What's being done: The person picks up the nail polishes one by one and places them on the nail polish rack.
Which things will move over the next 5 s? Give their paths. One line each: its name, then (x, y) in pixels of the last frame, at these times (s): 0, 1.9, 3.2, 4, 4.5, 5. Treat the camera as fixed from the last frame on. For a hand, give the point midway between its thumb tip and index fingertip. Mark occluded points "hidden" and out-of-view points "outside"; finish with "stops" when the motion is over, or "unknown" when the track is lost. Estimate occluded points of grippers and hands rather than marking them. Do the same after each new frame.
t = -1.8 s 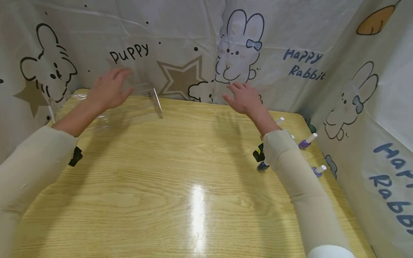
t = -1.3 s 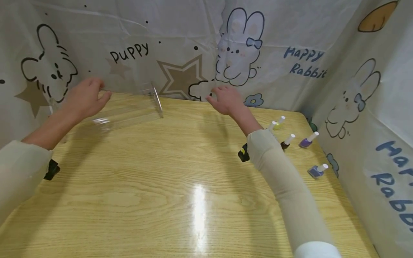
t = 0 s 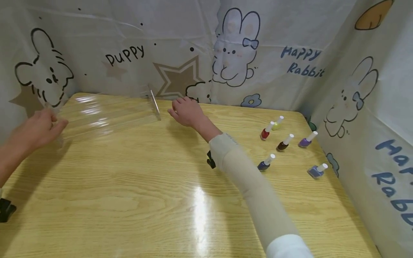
clear acrylic nail polish rack: (106, 112) (106, 112) (106, 112) (107, 112) (112, 111) (124, 107)
right hand: (173, 112) (160, 114) (161, 112) (162, 111) (168, 109) (177, 108)

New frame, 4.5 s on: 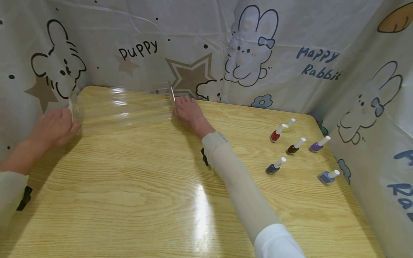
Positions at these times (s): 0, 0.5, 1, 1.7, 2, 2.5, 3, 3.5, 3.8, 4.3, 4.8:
clear acrylic nail polish rack: (124, 106) (136, 102) (153, 100) (173, 97) (180, 97) (192, 98) (199, 101) (203, 101) stops
left hand: (75, 123) (86, 117) (107, 112) (127, 108) (136, 107) (149, 107) (156, 107) (162, 108) (163, 109) stops
right hand: (178, 107) (188, 105) (203, 108) (220, 108) (227, 109) (236, 112) (242, 115) (246, 117) stops

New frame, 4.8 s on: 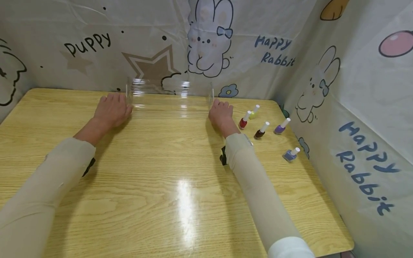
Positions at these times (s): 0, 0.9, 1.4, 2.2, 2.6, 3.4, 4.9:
right hand: (215, 109) (210, 103) (211, 108) (219, 112) (231, 119) (250, 145) (240, 153)

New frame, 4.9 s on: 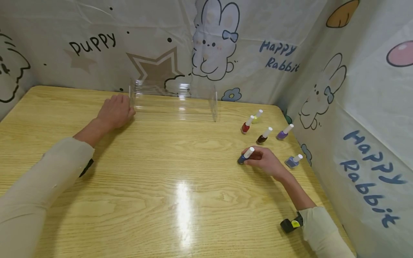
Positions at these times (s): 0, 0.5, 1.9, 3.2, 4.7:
dark blue nail polish bottle: (245, 156) (236, 145) (181, 89) (148, 76) (145, 78)
right hand: (242, 157) (234, 145) (181, 93) (149, 79) (146, 82)

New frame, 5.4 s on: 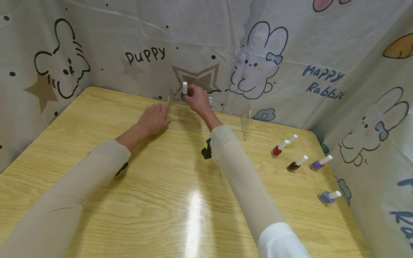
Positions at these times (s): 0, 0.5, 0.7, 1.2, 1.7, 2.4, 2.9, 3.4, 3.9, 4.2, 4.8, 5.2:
right hand: (185, 94) (187, 94) (188, 94) (195, 90) (218, 89) (265, 98) (283, 112) (288, 126) (285, 132) (283, 136) (277, 144) (278, 144)

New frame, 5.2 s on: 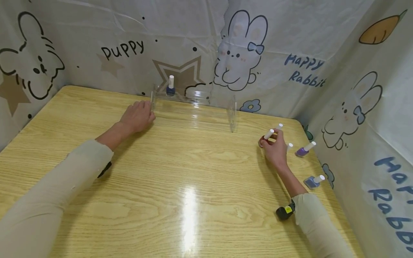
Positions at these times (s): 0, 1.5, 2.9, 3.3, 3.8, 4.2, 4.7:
red nail polish bottle: (265, 139) (248, 123) (210, 89) (205, 87) (199, 88) (196, 88) (196, 90)
right hand: (264, 135) (248, 120) (212, 89) (206, 86) (200, 87) (198, 88) (197, 90)

